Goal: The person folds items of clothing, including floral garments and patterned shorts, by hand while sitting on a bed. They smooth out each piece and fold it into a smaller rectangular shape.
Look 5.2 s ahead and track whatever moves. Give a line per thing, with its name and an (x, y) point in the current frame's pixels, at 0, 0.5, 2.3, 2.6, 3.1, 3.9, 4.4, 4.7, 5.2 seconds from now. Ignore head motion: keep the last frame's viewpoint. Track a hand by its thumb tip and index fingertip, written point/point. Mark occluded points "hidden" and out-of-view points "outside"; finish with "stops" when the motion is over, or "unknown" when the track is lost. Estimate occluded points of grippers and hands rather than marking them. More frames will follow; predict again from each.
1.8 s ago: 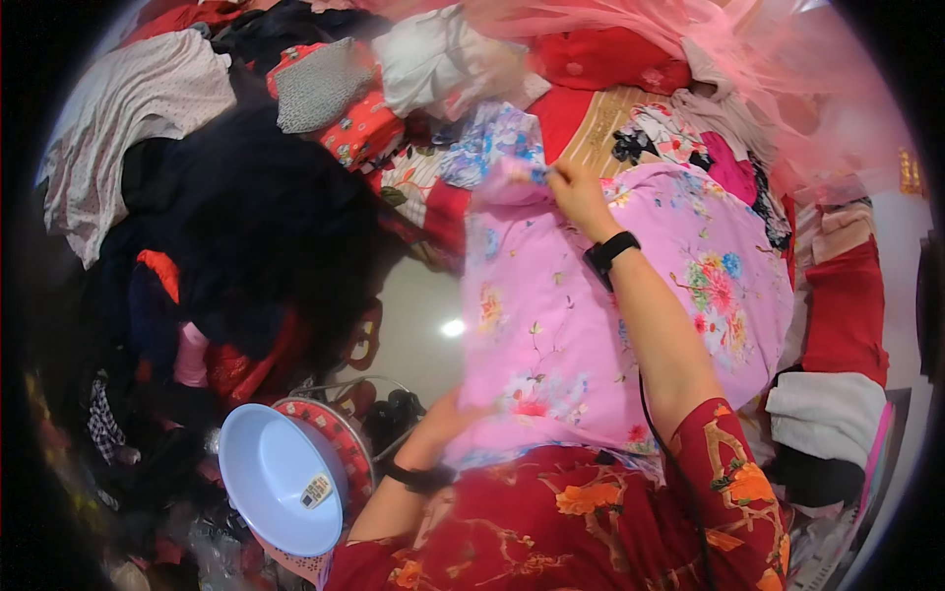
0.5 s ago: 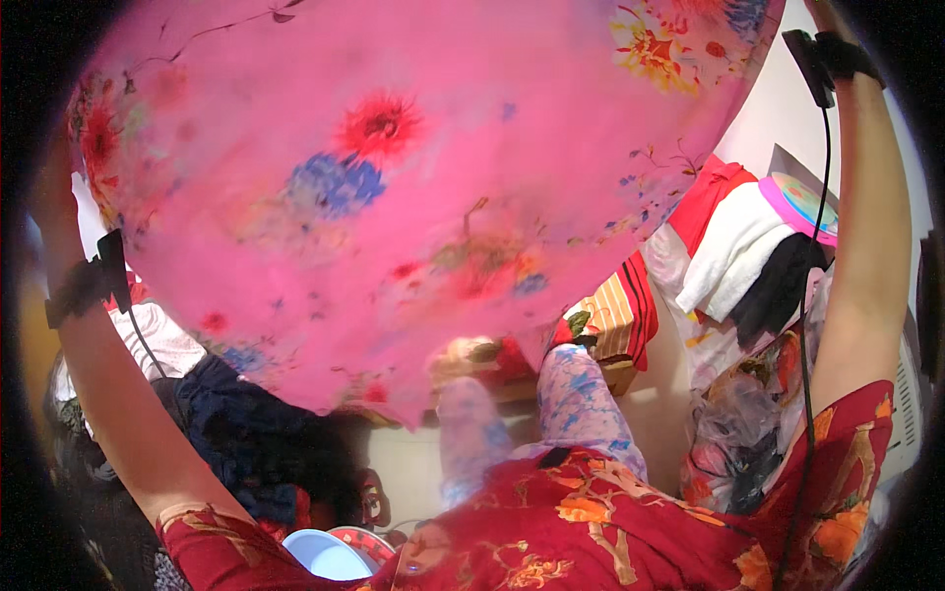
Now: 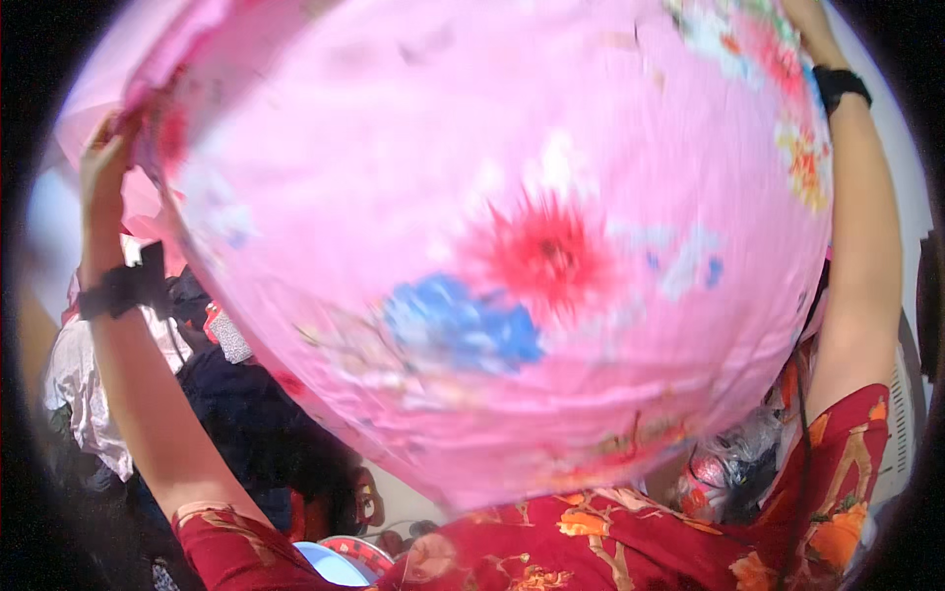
pink floral garment: (495, 251) (489, 295) (531, 311) (532, 308) (518, 308) (514, 342) (517, 354) (522, 356) (527, 352)
left hand: (134, 113)/(139, 99) (285, 161)/(290, 167) (459, 179)/(454, 169) (439, 163)/(432, 146) (393, 373)/(379, 344) (386, 422)/(399, 414) (374, 445)/(385, 438) (355, 454)/(366, 443) (366, 453)/(375, 444)

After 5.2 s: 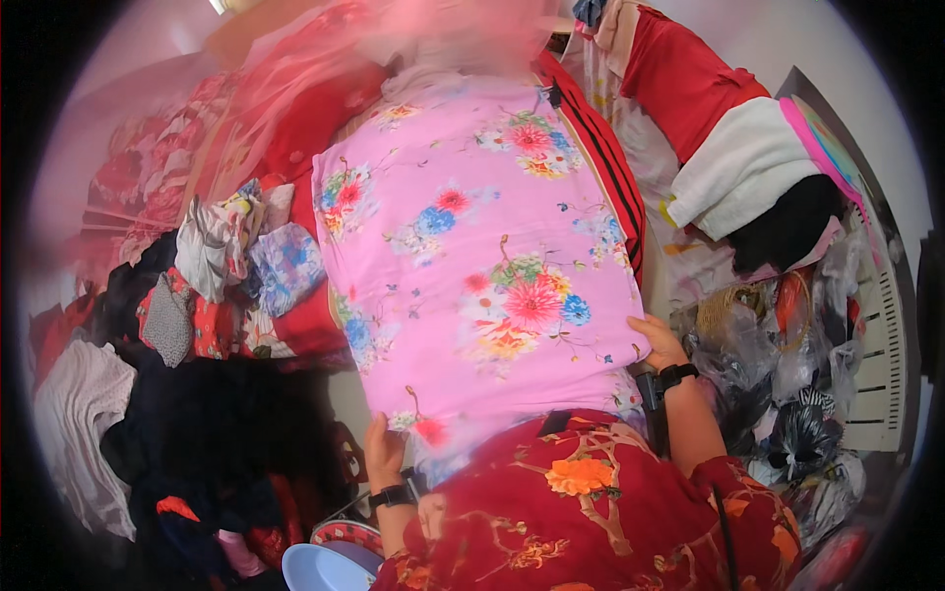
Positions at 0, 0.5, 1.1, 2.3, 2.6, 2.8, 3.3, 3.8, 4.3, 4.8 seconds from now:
pink floral garment: (480, 259) (482, 258) (487, 253) (465, 255) (469, 253) (479, 256) (483, 260) (492, 264) (476, 245) (476, 226)
left hand: (385, 411)/(389, 401) (379, 392)/(383, 381) (377, 406)/(379, 396) (375, 409)/(378, 400) (388, 414)/(392, 403) (398, 408)/(404, 401) (409, 412)/(419, 400) (392, 427)/(393, 419) (409, 272)/(382, 244) (394, 276)/(369, 253)
right hand: (631, 314)/(622, 310) (629, 293)/(615, 293) (636, 304)/(628, 300) (672, 291)/(660, 287) (668, 313)/(662, 315) (659, 309)/(651, 310) (642, 315)/(632, 313) (663, 337)/(659, 335) (535, 217)/(529, 196) (549, 85)/(553, 80)

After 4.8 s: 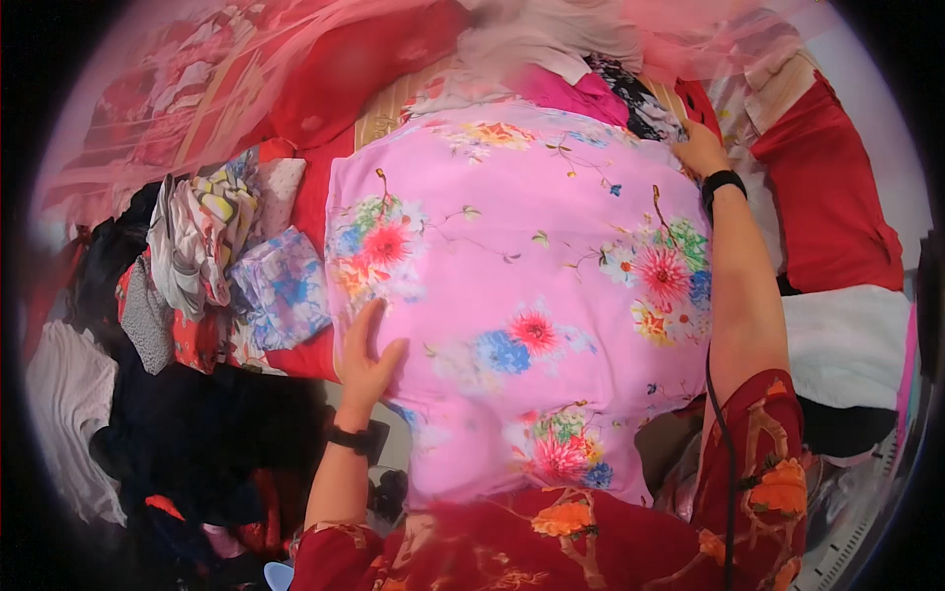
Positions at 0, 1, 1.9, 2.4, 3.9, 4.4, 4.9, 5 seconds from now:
pink floral garment: (524, 303) (530, 340) (529, 303) (536, 282) (613, 440) (644, 393) (499, 327) (488, 327)
black floral garment: (638, 103) hidden (538, 416) stops
white cherry-print shorts: (450, 96) (450, 96) (450, 96) (450, 96) hidden (355, 502) (305, 482) (307, 482)
magenta and white garment: (569, 92) (569, 92) (569, 92) (569, 92) hidden (538, 339) (566, 26) (503, 19)
left hand: (403, 342)/(376, 301) (397, 327)/(379, 301) (392, 300)/(379, 276) (374, 193)/(367, 193) (450, 162)/(400, 62) (390, 361)/(361, 304) (378, 360)/(357, 315) (385, 352)/(364, 307)

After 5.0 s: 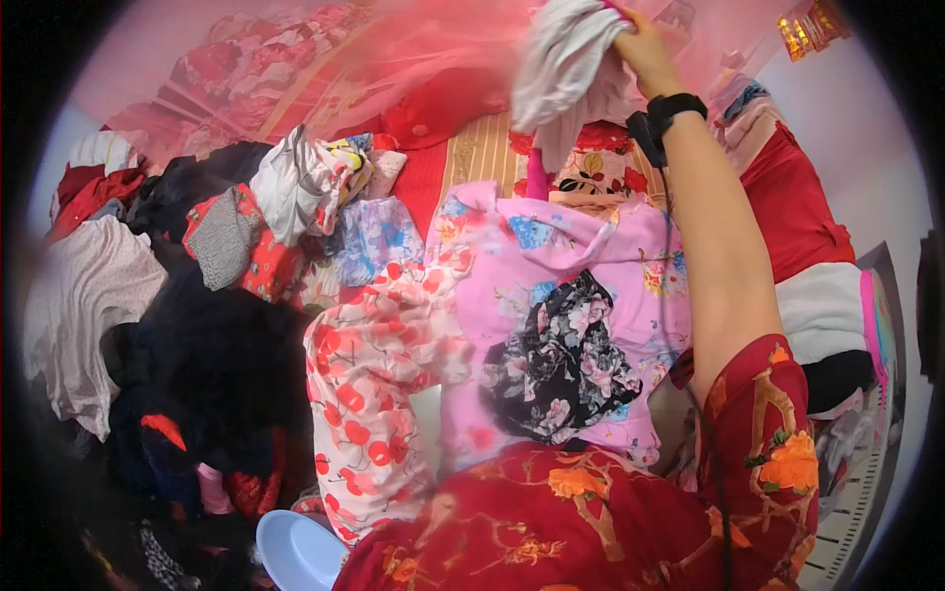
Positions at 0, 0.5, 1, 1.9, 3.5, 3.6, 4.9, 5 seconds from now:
pink floral garment: (539, 273) (556, 276) (566, 276) (576, 280) (585, 264) (582, 265) (570, 265) (572, 265)
white cherry-print shorts: (376, 377) (400, 340) (465, 291) (474, 293) (483, 272) (482, 272) (474, 277) (473, 275)
magenta and white garment: (569, 81) (518, 179) (521, 182) (562, 139) stops
beige garment: (588, 201) (588, 201) (588, 201) (588, 201) (687, 123) (682, 131) (636, 146) (636, 146)
left hand: (461, 284)/(445, 255) (469, 252)/(457, 228) (461, 233)/(448, 216) (459, 227)/(450, 195) (429, 197)/(421, 201) (444, 193)/(436, 197) (429, 203)/(422, 205) (427, 200)/(421, 201)
right hand: (623, 28)/(624, 16) (626, 226)/(617, 209) (566, 199)/(568, 183) (633, 216)/(625, 211) (688, 127)/(684, 122) (703, 123)/(701, 119) (611, 197)/(618, 162) (613, 191)/(620, 159)

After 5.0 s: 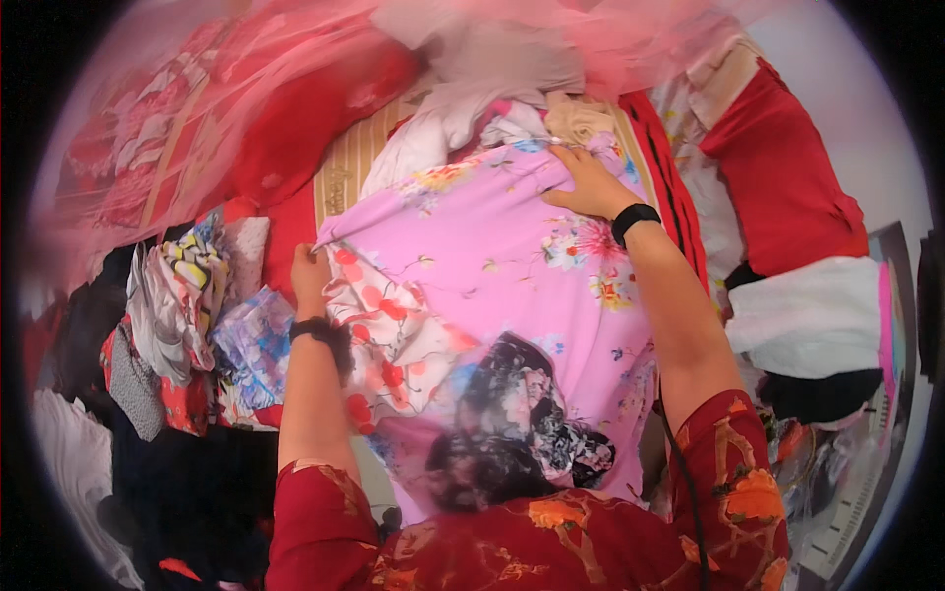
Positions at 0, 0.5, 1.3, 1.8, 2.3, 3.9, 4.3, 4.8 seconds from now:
pink floral garment: (509, 295) (546, 299) (506, 491) stops
black floral garment: (514, 428) (514, 428) (514, 428) (516, 527) (523, 518) stops
white cherry-print shorts: (391, 332) (383, 317) (350, 506) outside outside (477, 477) (515, 465) (443, 571)
left hand: (321, 244)/(316, 245) (342, 269)/(323, 251) (271, 502)/(229, 467) (265, 587)/(234, 567) outside/(226, 564) (383, 456)/(394, 435) (445, 454)/(440, 420) (107, 473)/(74, 431)
right hand: (550, 192)/(554, 140) (658, 377)/(669, 362) (508, 511)/(490, 467) (559, 566)/(529, 552) (473, 578)/(451, 539) (498, 475)/(496, 455) (518, 465)/(521, 459) (883, 462)/(886, 426)

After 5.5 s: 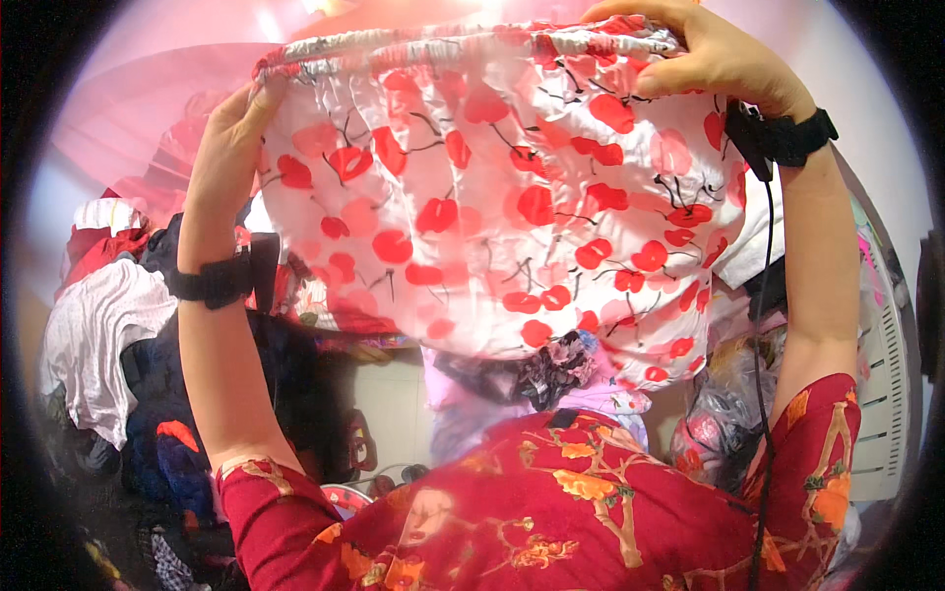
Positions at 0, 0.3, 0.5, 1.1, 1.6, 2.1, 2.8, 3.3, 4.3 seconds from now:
white cherry-print shorts: (502, 199) (494, 163) (470, 158) (507, 250) (569, 226) (514, 232) (514, 304) (497, 229) (493, 221)
left hand: (277, 74)/(297, 79) (292, 67)/(306, 48) (317, 71)/(323, 55) (492, 232)/(474, 162) (553, 244)/(531, 179) (355, 71)/(365, 75) (349, 286)/(375, 253) (414, 190)/(403, 170) (384, 328)/(391, 323)
right hand: (620, 49)/(596, 12) (621, 24)/(590, 14) (573, 41)/(545, 33) (478, 60)/(466, 59) outside (647, 16)/(635, 11) (678, 248)/(679, 236) (577, 160)/(579, 162) (583, 286)/(585, 286)

